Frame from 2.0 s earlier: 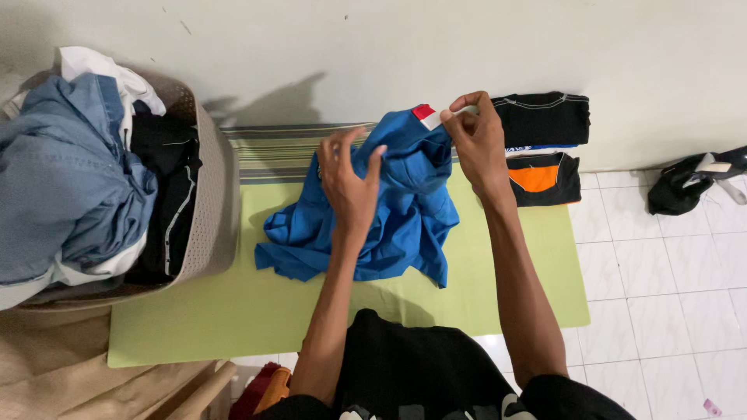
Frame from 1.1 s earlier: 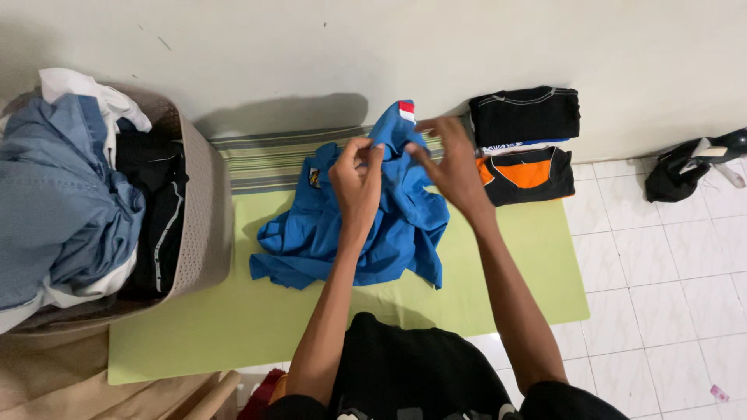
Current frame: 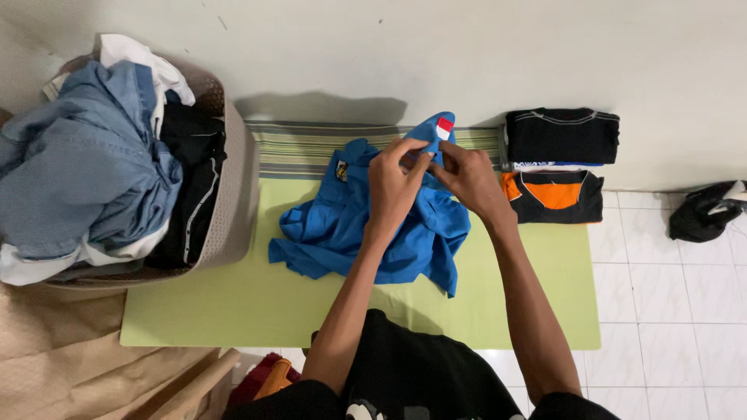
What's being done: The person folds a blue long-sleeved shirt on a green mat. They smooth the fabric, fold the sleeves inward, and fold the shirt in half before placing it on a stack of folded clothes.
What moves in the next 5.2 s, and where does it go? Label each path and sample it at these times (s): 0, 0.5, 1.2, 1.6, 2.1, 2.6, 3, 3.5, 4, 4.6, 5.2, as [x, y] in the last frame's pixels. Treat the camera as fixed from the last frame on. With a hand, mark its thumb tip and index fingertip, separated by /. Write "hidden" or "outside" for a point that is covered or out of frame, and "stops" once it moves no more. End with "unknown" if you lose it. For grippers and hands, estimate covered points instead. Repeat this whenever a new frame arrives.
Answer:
blue shirt: [376, 217] [368, 218] [400, 213] [412, 208] [401, 205] [390, 197] [396, 190] [420, 185] [412, 192] [422, 202] [426, 200]
left hand: [429, 152]/[425, 144] [423, 155]/[420, 147] [430, 153]/[421, 151] [447, 153]/[449, 148] [371, 166]/[367, 149] [370, 147]/[364, 135] [400, 142]/[382, 121] [403, 132]/[396, 131] [412, 131]/[401, 121] [389, 139]/[388, 151] [385, 163]/[383, 168]
right hand: [432, 168]/[442, 160] [427, 157]/[436, 156] [485, 111]/[486, 105] [563, 135]/[554, 130] [496, 170]/[490, 164] [400, 155]/[401, 125] [437, 124]/[434, 110] [513, 129]/[523, 107] [444, 118]/[446, 105] [499, 128]/[495, 117] [513, 123]/[515, 118]

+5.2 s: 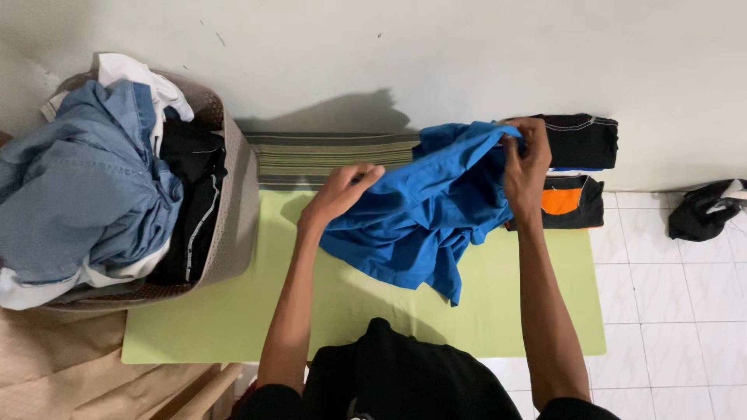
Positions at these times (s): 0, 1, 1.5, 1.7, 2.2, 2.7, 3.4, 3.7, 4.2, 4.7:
blue shirt: [423, 208] [417, 219] [421, 204] [424, 218] [404, 207] [405, 201] [412, 205] [400, 203] [413, 219] [408, 219]
left hand: [380, 172]/[379, 176] [419, 148]/[434, 136] [396, 135]/[398, 128] [442, 174]/[426, 143] [396, 114]/[392, 110] [380, 131]/[373, 121] [391, 140]/[385, 140] [385, 128]/[379, 137] [413, 178]/[393, 161] [397, 149]/[395, 153]
right hand: [506, 131]/[508, 126] [441, 165]/[445, 150] [486, 138]/[486, 125] [459, 135]/[456, 121] [418, 161]/[444, 146] [439, 135]/[444, 144] [454, 127]/[465, 121] [404, 176]/[416, 169] [445, 141]/[442, 147] [454, 132]/[462, 135]

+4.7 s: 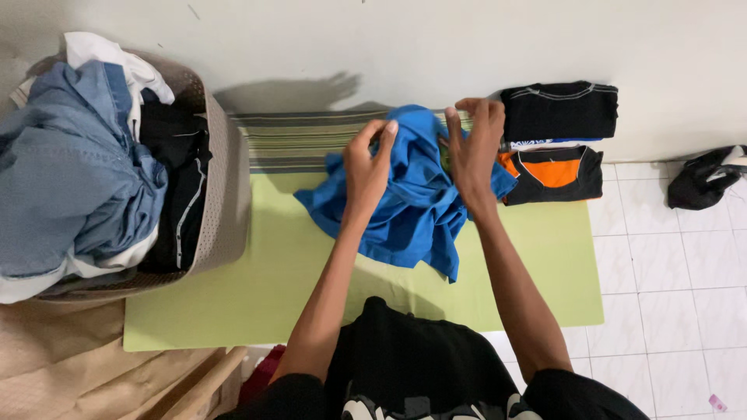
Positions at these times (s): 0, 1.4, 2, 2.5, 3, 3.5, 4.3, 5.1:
blue shirt: [406, 198] [420, 200] [413, 200] [410, 192] [401, 181] [398, 186] [405, 167] [414, 189]
left hand: [393, 126]/[391, 131] [426, 153]/[410, 136] [368, 122]/[366, 150] [359, 132]/[361, 128] [320, 131]/[321, 129] [407, 145]/[403, 125] [382, 103]/[384, 82] [430, 100]/[436, 83]
right hand: [453, 106]/[461, 110] [432, 116]/[437, 114] [446, 135]/[448, 134] [423, 111]/[420, 121] [444, 140]/[443, 136] [446, 151]/[455, 139] [442, 120]/[443, 114] [454, 112]/[456, 90]

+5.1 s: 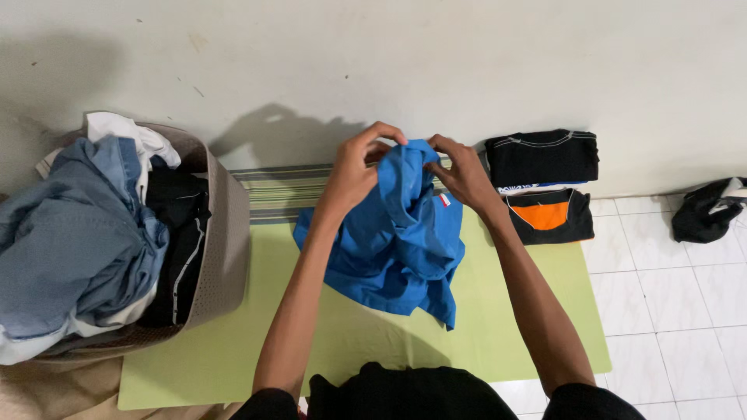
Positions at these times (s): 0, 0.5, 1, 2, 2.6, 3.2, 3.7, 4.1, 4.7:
blue shirt: [391, 236] [384, 234] [391, 214] [364, 222] [356, 225] [354, 230] [351, 228] stops
left hand: [398, 157]/[401, 143] [438, 216]/[392, 194] [334, 157]/[328, 146] [349, 172]/[343, 166] [403, 223]/[397, 210] stops
right hand: [424, 164]/[423, 145] [439, 146]/[451, 139] [481, 135]/[496, 131] [398, 218]/[403, 199] [402, 219]/[411, 196] [420, 212]/[418, 205] [412, 213]/[416, 206] [407, 220]/[407, 204] [417, 214]/[417, 203]

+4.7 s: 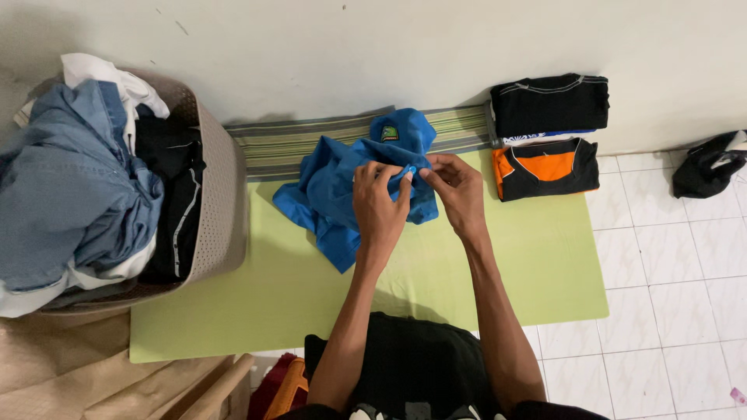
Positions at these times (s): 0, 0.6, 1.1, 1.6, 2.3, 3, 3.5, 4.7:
left hand: [410, 175]/[401, 172] [410, 176]/[404, 172] [410, 180]/[404, 176] [408, 179]/[401, 175] [395, 190]/[390, 180] [383, 197]/[379, 183] [356, 130]/[357, 122] [354, 165]/[352, 158]
right hand: [423, 172]/[423, 160] [418, 180]/[420, 168] [412, 184]/[418, 166] [411, 185]/[411, 168] [417, 181]/[415, 168] [424, 147]/[414, 142] [396, 191]/[400, 180] [395, 163]/[400, 154]

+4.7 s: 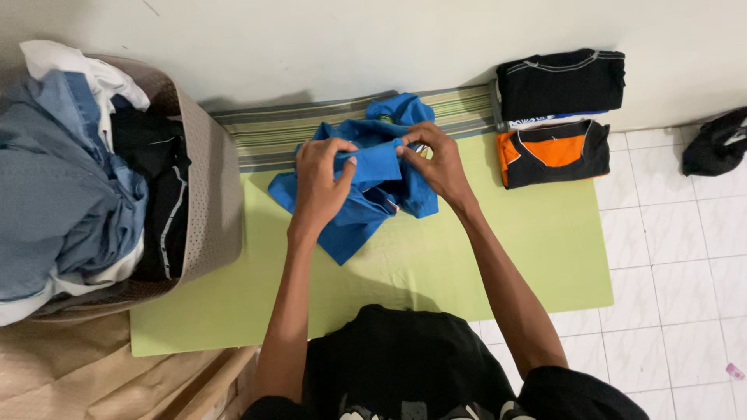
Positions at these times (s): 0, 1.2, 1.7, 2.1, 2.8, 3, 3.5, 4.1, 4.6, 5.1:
blue shirt: [356, 175] [347, 171] [348, 172] [347, 174] [344, 170] stops
left hand: [355, 156]/[353, 149] [398, 156]/[393, 140] [403, 159]/[404, 137] [402, 171]/[400, 152] [401, 163]/[397, 156] [400, 161]/[395, 153] [401, 170]/[398, 160] [400, 166]/[400, 158] stops
right hand: [398, 153]/[403, 143] [408, 166]/[414, 138] [405, 169]/[404, 143] [408, 171]/[411, 152] [407, 168]/[410, 159] [405, 168]/[409, 161] [406, 173]/[410, 169] [407, 165]/[413, 157] stops

